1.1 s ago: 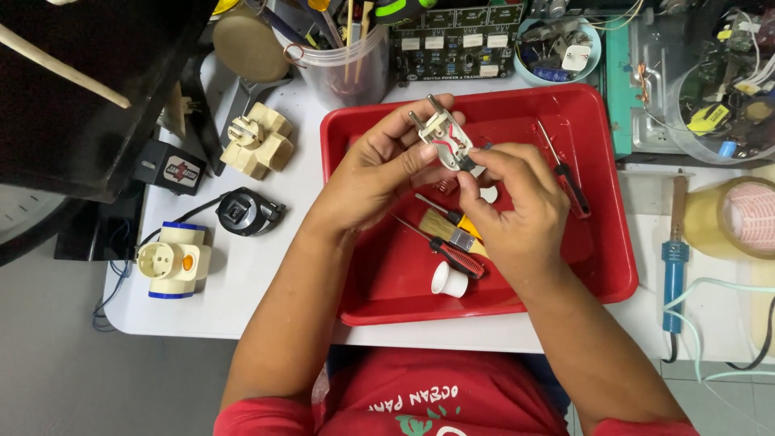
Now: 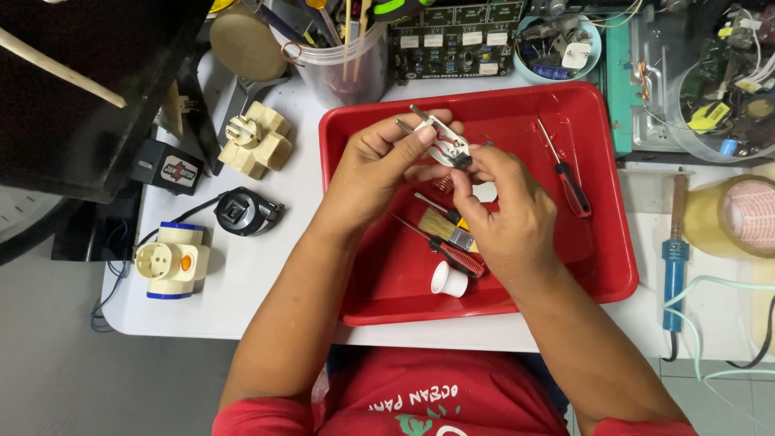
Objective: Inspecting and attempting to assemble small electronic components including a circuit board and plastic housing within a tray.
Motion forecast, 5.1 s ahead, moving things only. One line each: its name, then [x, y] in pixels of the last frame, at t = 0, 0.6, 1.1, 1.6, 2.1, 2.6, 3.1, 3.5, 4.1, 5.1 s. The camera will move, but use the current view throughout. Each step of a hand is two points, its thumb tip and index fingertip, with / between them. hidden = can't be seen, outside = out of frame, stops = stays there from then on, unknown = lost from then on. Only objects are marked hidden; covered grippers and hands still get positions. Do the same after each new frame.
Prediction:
white two-pin plug with red switch: [442, 140] [442, 137] [448, 141] [453, 141] [458, 161] [462, 167] [474, 160] [479, 153] [476, 151] [473, 149]
left hand: [431, 136]/[444, 132] [434, 130]/[442, 114] [437, 139]/[448, 127] [442, 143]/[452, 121] [463, 164]/[468, 146] [465, 163]/[473, 150] [477, 180]/[482, 150] [478, 163]/[495, 138] [467, 157]/[489, 139] [465, 151]/[486, 138]
right hand: [457, 168]/[475, 149] [465, 174]/[466, 153] [471, 168]/[464, 156] [479, 169]/[476, 155] [459, 183]/[478, 160] [463, 180]/[470, 151] [489, 163]/[492, 140] [493, 161]/[494, 138] [487, 165]/[489, 143] [479, 163]/[493, 141]

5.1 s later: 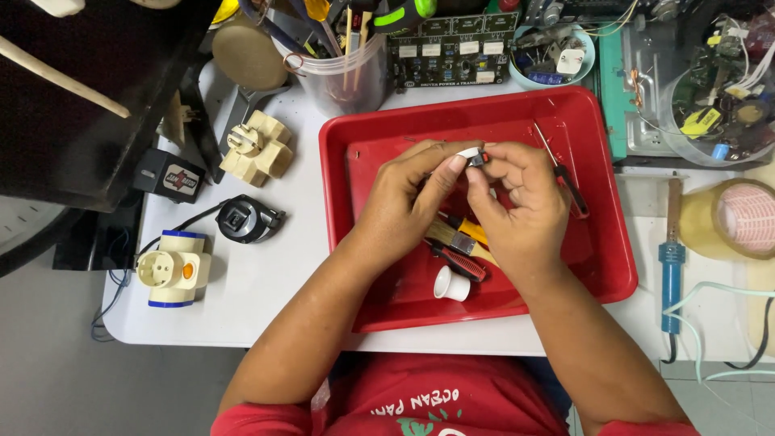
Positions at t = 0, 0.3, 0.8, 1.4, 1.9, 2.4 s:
white two-pin plug with red switch: [470, 157] [468, 158] [467, 161] [467, 167] [463, 170] [462, 173]
left hand: [463, 159]/[482, 146] [461, 159]/[482, 146] [461, 160]/[487, 144] [457, 165]/[486, 153] [470, 188]/[482, 156] [471, 186]/[483, 162]
right hand: [476, 171]/[490, 149] [482, 168]/[484, 153] [483, 168]/[483, 155] [475, 177]/[479, 171] [476, 172]/[490, 160] [472, 177]/[488, 165]

